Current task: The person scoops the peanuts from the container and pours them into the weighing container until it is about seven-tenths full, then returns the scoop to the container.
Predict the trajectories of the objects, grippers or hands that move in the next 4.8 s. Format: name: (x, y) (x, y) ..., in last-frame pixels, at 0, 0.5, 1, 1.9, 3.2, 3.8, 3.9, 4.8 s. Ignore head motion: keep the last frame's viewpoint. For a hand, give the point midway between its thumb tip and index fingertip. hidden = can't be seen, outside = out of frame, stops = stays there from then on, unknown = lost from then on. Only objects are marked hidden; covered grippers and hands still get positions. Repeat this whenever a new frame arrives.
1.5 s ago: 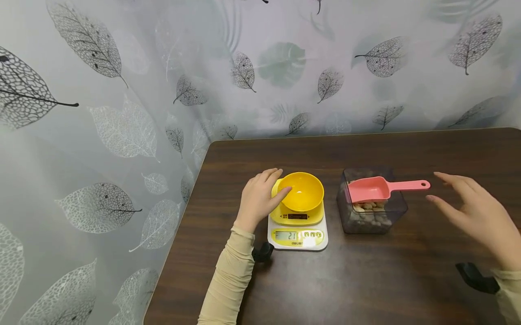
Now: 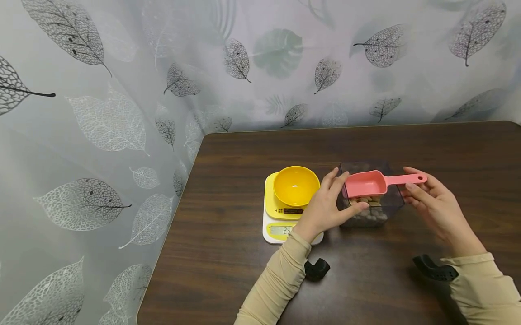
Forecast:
pink plastic scoop: (379, 182) (387, 174) (382, 171) (382, 179) (378, 184) stops
right hand: (410, 179) (422, 161) (398, 159) (399, 164) (400, 172) (402, 174) (403, 173) (406, 176)

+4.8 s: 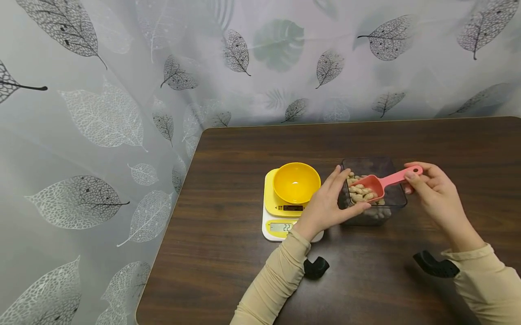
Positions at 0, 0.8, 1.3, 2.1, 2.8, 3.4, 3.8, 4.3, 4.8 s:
pink plastic scoop: (383, 183) (391, 182) (393, 184) (399, 184) (404, 181) (418, 176) (415, 169) (384, 155) (350, 159)
scoopful of peanuts: (362, 192) (366, 187) (368, 187) (374, 185) (377, 182) (389, 175) (385, 169) (355, 156) (324, 162)
right hand: (410, 173) (426, 177) (428, 181) (434, 180) (439, 179) (457, 175) (454, 166) (421, 150) (385, 153)

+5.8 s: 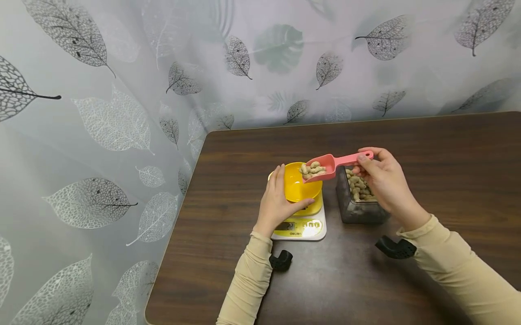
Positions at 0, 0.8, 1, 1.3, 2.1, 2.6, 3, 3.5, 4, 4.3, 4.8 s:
pink plastic scoop: (334, 164) (333, 168) (332, 168) (334, 162) (396, 154) (388, 169) (384, 181) (377, 182) stops
scoopful of peanuts: (313, 170) (298, 189) stops
left hand: (300, 182) (300, 182) (300, 182) (305, 176) (362, 179) stops
right hand: (362, 155) (356, 157) (358, 158) (363, 151) (438, 138) (408, 155) (409, 166) (399, 173) (400, 170) stops

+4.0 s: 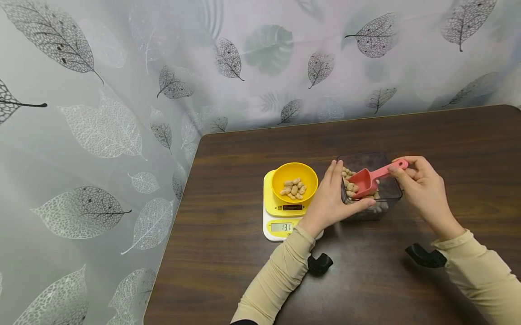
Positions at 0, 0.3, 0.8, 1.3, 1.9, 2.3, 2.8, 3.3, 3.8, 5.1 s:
pink plastic scoop: (373, 177) (374, 177) (373, 177) (372, 178) (370, 175) (371, 175) (379, 178) (386, 176) (390, 175) (378, 163)
scoopful of peanuts: hidden hidden hidden hidden (354, 182) (354, 183) (358, 185) (362, 180) (366, 177) (354, 166)
right hand: (394, 166) (397, 164) (395, 165) (396, 165) (398, 165) (399, 165) (412, 171) (420, 168) (422, 170) (413, 155)

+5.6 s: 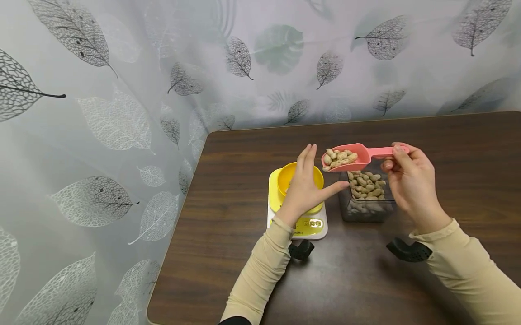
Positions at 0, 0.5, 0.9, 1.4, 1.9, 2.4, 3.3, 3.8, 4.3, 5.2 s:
pink plastic scoop: (363, 154) (343, 157) (336, 160) (331, 164) (332, 166) (331, 167) (337, 158) (371, 148) (398, 154) (390, 162)
scoopful of peanuts: (340, 159) (321, 161) (315, 165) (312, 172) (303, 182) (300, 185) stops
left hand: (333, 163) (310, 164) (304, 172) (302, 178) (304, 178) unknown
right hand: (397, 147) (374, 147) (363, 149) (356, 151) (353, 152) (354, 154) (363, 142) (406, 130) (430, 132) (397, 146)

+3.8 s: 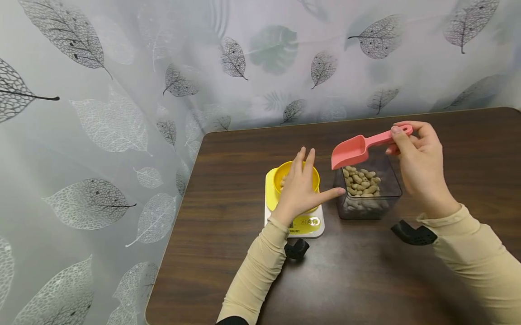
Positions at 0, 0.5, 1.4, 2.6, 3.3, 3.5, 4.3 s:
pink plastic scoop: (364, 146) (390, 152) (383, 160) (375, 174) (377, 173) (378, 172) (373, 175)
left hand: (330, 168) (358, 174) stops
right hand: (397, 128) (420, 130) (389, 144) (379, 161) (396, 159) (394, 158) (391, 161)

